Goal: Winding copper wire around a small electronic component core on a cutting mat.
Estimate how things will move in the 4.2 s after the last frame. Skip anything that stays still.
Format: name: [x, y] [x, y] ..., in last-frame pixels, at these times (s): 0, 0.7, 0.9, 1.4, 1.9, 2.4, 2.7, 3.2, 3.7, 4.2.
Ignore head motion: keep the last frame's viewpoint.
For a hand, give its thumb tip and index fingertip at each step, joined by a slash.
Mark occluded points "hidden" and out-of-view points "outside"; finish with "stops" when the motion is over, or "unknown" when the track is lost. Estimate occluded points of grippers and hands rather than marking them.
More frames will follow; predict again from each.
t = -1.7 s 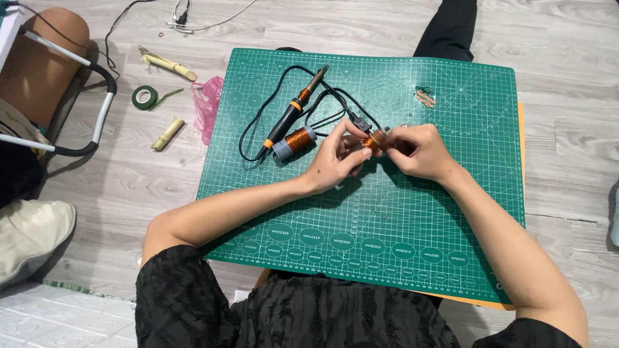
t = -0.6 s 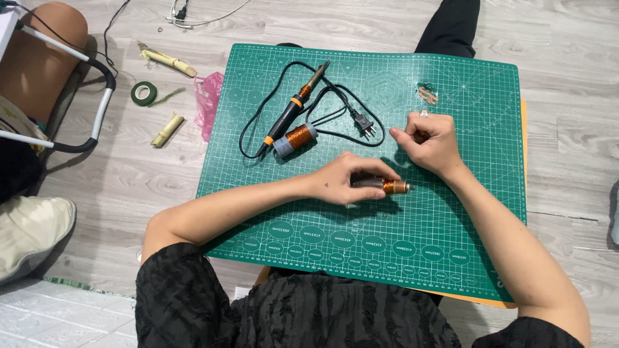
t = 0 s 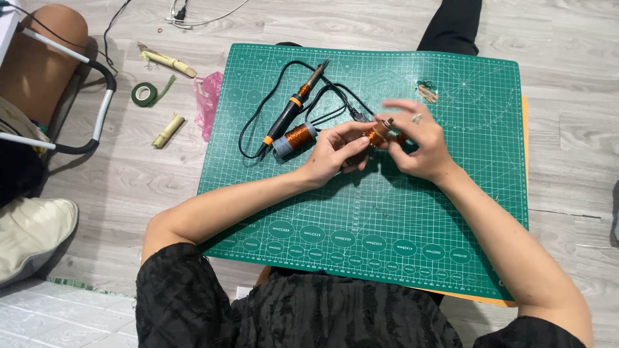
motor armature with copper windings: [371, 138] [367, 131] [359, 125] [360, 126] [378, 158] [386, 178] [384, 174] [379, 166] [371, 152] [358, 124]
left hand: [364, 138]/[375, 122] [363, 133]/[371, 116] [357, 128]/[362, 110] [359, 130]/[362, 113] [376, 161]/[386, 147] [386, 188]/[397, 170] [381, 183]/[391, 163] [380, 177]/[381, 148] [377, 161]/[378, 143] [360, 132]/[358, 116]
right hand: [389, 135]/[378, 118] [383, 136]/[378, 136] [380, 141]/[376, 137] [388, 137]/[378, 138] [387, 132]/[382, 133] [380, 139]/[394, 140] [379, 138]/[399, 139] [383, 135]/[410, 140] [385, 133]/[416, 144] [386, 136]/[391, 141]

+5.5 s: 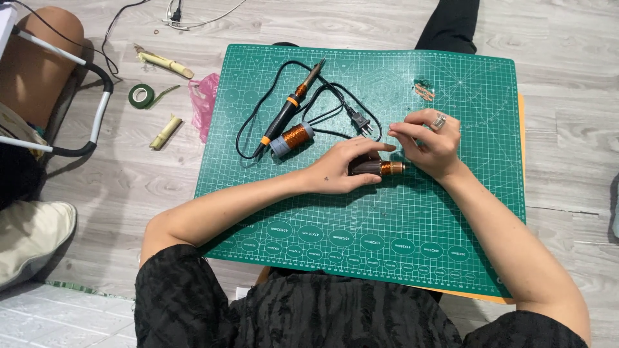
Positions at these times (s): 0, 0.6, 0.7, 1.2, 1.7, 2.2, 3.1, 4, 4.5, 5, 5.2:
motor armature with copper windings: [377, 168] [367, 141] [363, 134] [355, 125] [360, 128] [369, 139] [373, 144] [379, 155] [378, 163] [373, 155] [366, 140]
small coil of copper wire: hidden hidden hidden hidden hidden hidden [414, 132] [404, 136] [384, 149] [388, 145] [389, 143]
left hand: [380, 179]/[393, 149] [376, 151]/[377, 131] [371, 143]/[371, 122] [362, 132]/[358, 113] [363, 134]/[363, 117] [371, 144]/[374, 124] [374, 151]/[378, 130] [374, 157]/[379, 135] [380, 170]/[386, 151] [378, 162]/[382, 146] [369, 144]/[373, 129]
right hand: [392, 126]/[392, 126] [394, 127]/[393, 128] [389, 128]/[388, 130] [380, 134]/[378, 142] [382, 134]/[379, 137] [387, 131]/[383, 131] [389, 145]/[391, 143] [381, 137]/[385, 134] [385, 132]/[388, 131] [390, 132]/[396, 131] [378, 143]/[386, 144]

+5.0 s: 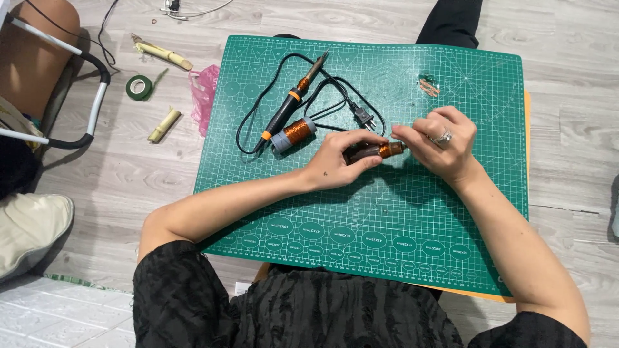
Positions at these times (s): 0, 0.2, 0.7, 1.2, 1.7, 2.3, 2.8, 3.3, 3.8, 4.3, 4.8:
motor armature with copper windings: [376, 152] [370, 136] [361, 121] [352, 118] [354, 118] [348, 113] [353, 114] [348, 112] [355, 119] [350, 115] [343, 111]
small coil of copper wire: [391, 142] [393, 140] [396, 136] [389, 139] [398, 125] [407, 132] [410, 122] [410, 114] [421, 108] [433, 103] hidden
left hand: [381, 160]/[386, 142] [373, 141]/[376, 125] [356, 122]/[362, 110] [357, 122]/[355, 110] [356, 123]/[356, 114] [349, 116]/[350, 112] [352, 119]/[351, 113] [349, 115]/[349, 110] [356, 124]/[354, 116] [351, 120]/[352, 113] [345, 115]/[345, 110]
right hand: [394, 129]/[400, 128] [382, 140]/[390, 140] [384, 134]/[379, 136] [374, 143]/[378, 140] [389, 127]/[389, 121] [393, 141]/[399, 136] [392, 127]/[400, 126] [416, 106]/[400, 100] [411, 104]/[405, 98] [442, 93]/[432, 84] [418, 136]/[402, 126]

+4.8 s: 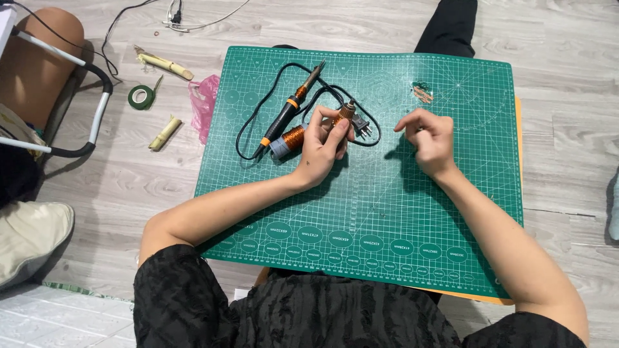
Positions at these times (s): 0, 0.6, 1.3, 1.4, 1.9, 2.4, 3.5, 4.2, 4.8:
motor armature with copper windings: [340, 118] [342, 119] [343, 119] [344, 120] [354, 135] [366, 148] [376, 168] [357, 127] [351, 128]
small coil of copper wire: hidden hidden [414, 126] [414, 126] [414, 126] hidden hidden hidden [402, 133]
left hand: [342, 121]/[342, 117] [342, 122]/[341, 117] [344, 121]/[343, 117] [345, 123]/[343, 118] [364, 139]/[360, 127] [367, 151]/[370, 141] [378, 175]/[382, 156] [355, 128]/[354, 122] [355, 128]/[362, 126]
right hand: [413, 141]/[397, 131] [426, 96]/[422, 100] [422, 108]/[410, 109] [423, 106]/[409, 112] [374, 145]/[369, 143] [379, 134]/[376, 133] [385, 129]/[389, 129] [376, 143]/[379, 143] [386, 134]/[382, 125]

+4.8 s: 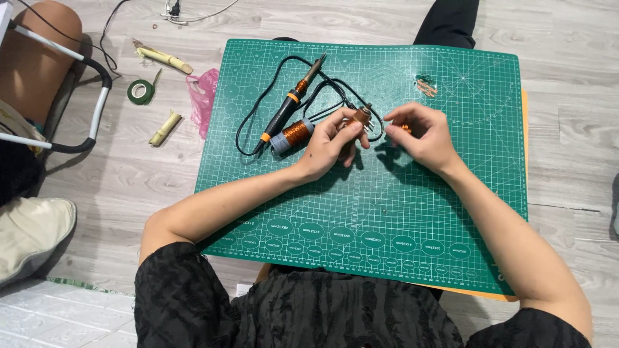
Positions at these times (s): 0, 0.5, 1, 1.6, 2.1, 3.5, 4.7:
motor armature with copper windings: [353, 123] [343, 119] [342, 119] [345, 121] [349, 126] [339, 121] [342, 122]
small coil of copper wire: [405, 128] [399, 122] [399, 116] [395, 115] [390, 114] [401, 129] hidden
left hand: [357, 123]/[364, 120] [357, 119]/[360, 125] [356, 119]/[359, 125] [358, 122]/[358, 130] [363, 130]/[362, 138] [354, 121]/[355, 129] [356, 125]/[358, 132]
right hand: [388, 128]/[385, 119] [391, 128]/[391, 117] [398, 119]/[393, 108] [393, 122]/[393, 108] [386, 123]/[393, 105] [395, 133]/[390, 130] [400, 143]/[392, 147]

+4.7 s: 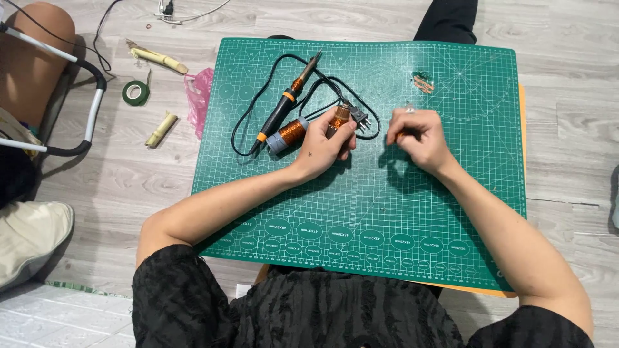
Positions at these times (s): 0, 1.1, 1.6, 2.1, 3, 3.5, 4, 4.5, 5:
motor armature with copper windings: [338, 121] [331, 118] [332, 118] [332, 118] [336, 123] [342, 137] [362, 157] [373, 167] [372, 161]
small coil of copper wire: hidden hidden [432, 90] [430, 96] [425, 107] hidden hidden hidden hidden
left hand: [352, 123]/[354, 130] [346, 115]/[349, 123] [347, 116]/[349, 122] [347, 116]/[349, 122] [351, 123]/[353, 128] [360, 135]/[359, 138] [375, 166]/[381, 152] [382, 178]/[391, 156] [377, 175]/[376, 128]
right hand: [397, 140]/[389, 145] [430, 106]/[417, 109] [419, 89]/[427, 76] [430, 78]/[433, 76] [378, 132]/[368, 120] [370, 141]/[368, 145] [372, 133]/[369, 129] [374, 125]/[374, 121] [380, 122]/[388, 124]

